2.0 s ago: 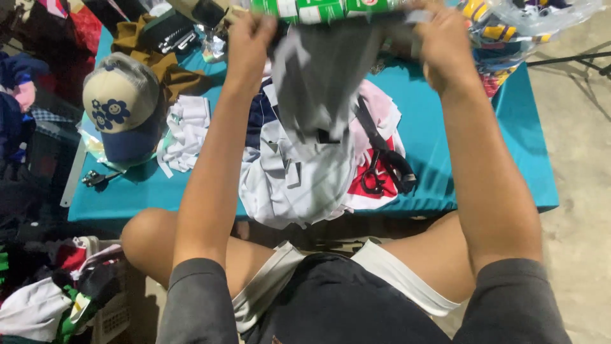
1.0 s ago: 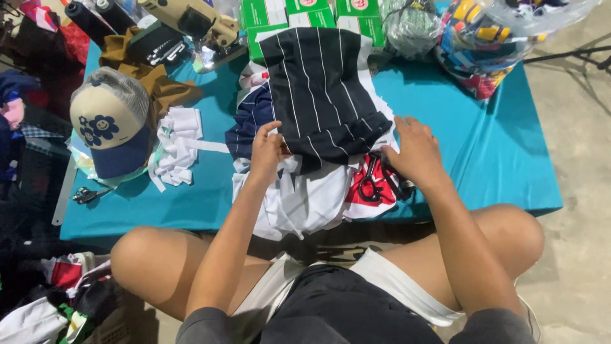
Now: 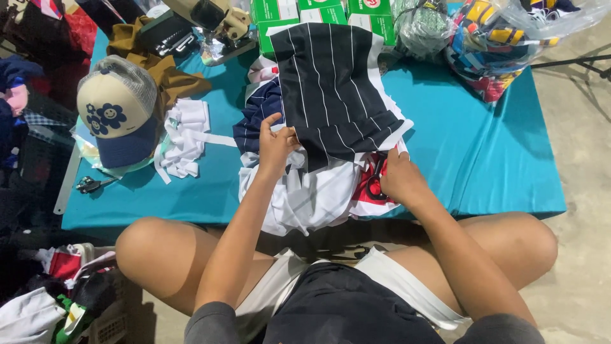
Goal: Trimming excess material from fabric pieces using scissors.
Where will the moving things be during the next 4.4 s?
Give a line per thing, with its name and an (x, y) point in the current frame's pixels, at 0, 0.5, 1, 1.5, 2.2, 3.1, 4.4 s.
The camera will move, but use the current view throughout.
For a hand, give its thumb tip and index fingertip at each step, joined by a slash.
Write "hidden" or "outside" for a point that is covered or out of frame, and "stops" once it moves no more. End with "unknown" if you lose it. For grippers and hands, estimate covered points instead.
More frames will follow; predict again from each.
black pinstriped fabric piece: (332, 94) (333, 96) (335, 95) (334, 95) (322, 84) (313, 83) (314, 84)
large black scissors: (378, 170) (378, 171) (384, 170) (404, 157) (425, 116) (368, 175) (351, 174)
left hand: (290, 131)/(279, 112) (295, 134)/(284, 111) (307, 128)/(293, 125) (315, 147)/(301, 135) (318, 117)/(319, 124) (274, 95)/(281, 92) (295, 111)/(300, 117)
right hand: (387, 173)/(393, 164) (386, 173)/(391, 163) (391, 170)/(397, 155) (407, 130)/(393, 135) (413, 142)/(435, 118) (422, 205)/(378, 187) (355, 219)/(353, 177)

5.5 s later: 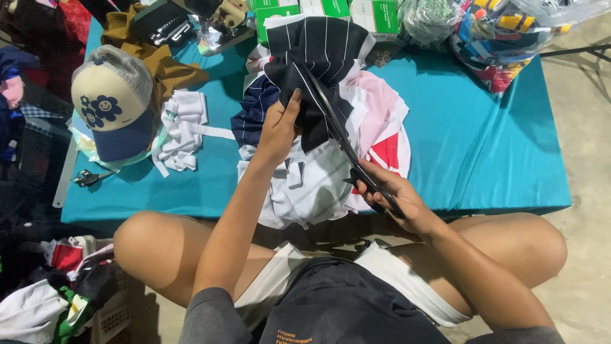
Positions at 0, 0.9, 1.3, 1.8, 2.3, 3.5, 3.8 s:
left hand: (296, 95)/(314, 95) (296, 91)/(316, 95) (297, 90)/(317, 99) (298, 93)/(314, 107) (299, 97)/(313, 113) (301, 99)/(308, 121) (300, 102)/(309, 120)
right hand: (373, 196)/(361, 161) (367, 197)/(358, 163) (363, 197)/(357, 163) stops

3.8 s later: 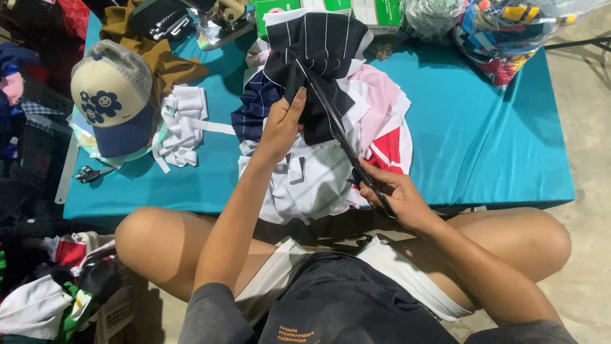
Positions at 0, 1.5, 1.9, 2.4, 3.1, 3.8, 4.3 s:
black pinstriped fabric piece: (313, 69) (301, 66) (293, 45) (318, 95) (317, 91) (307, 81) (301, 81)
large black scissors: (348, 151) (412, 152) (400, 127) (412, 123) (392, 138) (366, 158) (361, 165)
left hand: (300, 97)/(309, 115) (249, 80)/(263, 76) (244, 28)/(258, 15) (285, 105)/(293, 109) (303, 111)/(308, 111) (295, 87)/(293, 110) (278, 81)/(283, 101)
right hand: (362, 193)/(358, 161) (438, 193)/(426, 138) (404, 144)/(397, 141) (412, 141)/(406, 139) (385, 190)/(401, 147) (396, 218)/(377, 170) (395, 221)/(369, 182)

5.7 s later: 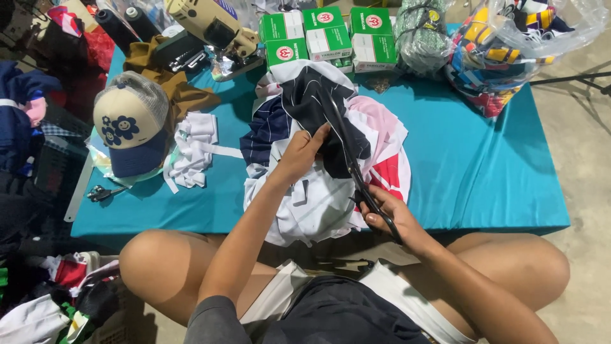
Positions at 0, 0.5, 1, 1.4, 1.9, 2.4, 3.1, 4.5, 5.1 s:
black pinstriped fabric piece: (320, 110) (317, 123) (320, 116) (317, 121) (316, 120) (319, 126) stops
large black scissors: (355, 172) (352, 191) (355, 192) (352, 190) (351, 189) (352, 197) stops
left hand: (318, 130)/(330, 143) (308, 129)/(323, 142) (312, 125)/(321, 122) (308, 127)/(323, 142) (314, 130)/(332, 136) (328, 135)/(330, 136) (311, 124)/(325, 126) (306, 123)/(327, 119) (308, 124)/(329, 118)
right hand: (364, 215)/(353, 192) (352, 223)/(351, 193) (350, 222)/(350, 203) (359, 222)/(355, 211) (353, 225)/(352, 203) (350, 229)/(349, 215) (352, 225)/(349, 213) (351, 223)/(351, 195) (353, 223)/(354, 197)

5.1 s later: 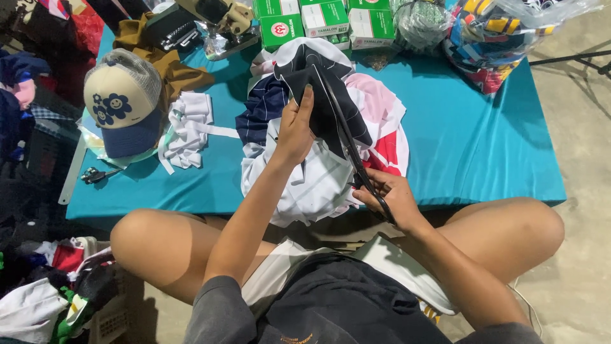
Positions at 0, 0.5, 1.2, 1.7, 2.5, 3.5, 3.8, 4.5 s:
black pinstriped fabric piece: (320, 96) (322, 96) (302, 91) (311, 89) (323, 100) (321, 54) (316, 91) (316, 93)
large black scissors: (355, 158) (357, 158) (373, 158) (395, 126) (384, 109) stops
bunch of white fabric strips: (187, 130) (187, 130) (187, 130) (187, 130) (187, 130) (187, 130) (187, 130) (198, 117)
left hand: (307, 90)/(329, 84) (308, 90)/(330, 88) (251, 93)/(267, 91) (311, 125)/(286, 106) (305, 106)/(307, 117) (297, 94)/(294, 94) (282, 107)/(280, 116) (193, 110)/(188, 112)
right hand: (353, 194)/(354, 169) (351, 194)/(351, 175) (375, 192)/(375, 158) (387, 164)/(403, 148) (377, 117)/(373, 111) (386, 92)/(368, 81) (364, 133)/(358, 126) (407, 112)/(410, 93)

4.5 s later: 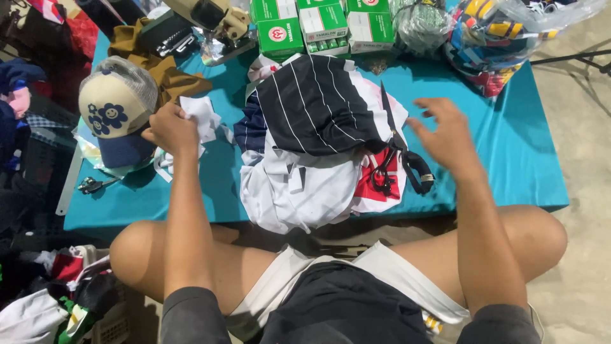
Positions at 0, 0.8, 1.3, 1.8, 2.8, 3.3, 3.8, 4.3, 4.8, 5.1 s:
bunch of white fabric strips: (196, 126) (204, 126) (172, 143) (190, 128) (186, 133) stops
long white fabric strip: hidden hidden hidden hidden hidden (159, 98) (282, 150) (389, 109) (325, 147) (313, 158)
left hand: (191, 118)/(185, 120) (201, 104)/(196, 91) (214, 137)/(211, 113) (170, 104)/(160, 103) (178, 140)/(176, 134) (152, 87)/(150, 98) (351, 163)/(346, 149) (243, 120)/(231, 134) (374, 221)/(381, 162) (349, 196)/(353, 180)
right hand: (409, 122)/(412, 103) (388, 145)/(391, 133) (386, 151)/(388, 136) (383, 152)/(387, 136) (384, 153)/(389, 137) (385, 150)/(386, 135) (371, 149)/(366, 146) (567, 92)/(561, 99) (384, 194)/(378, 195) (406, 170)/(406, 174)

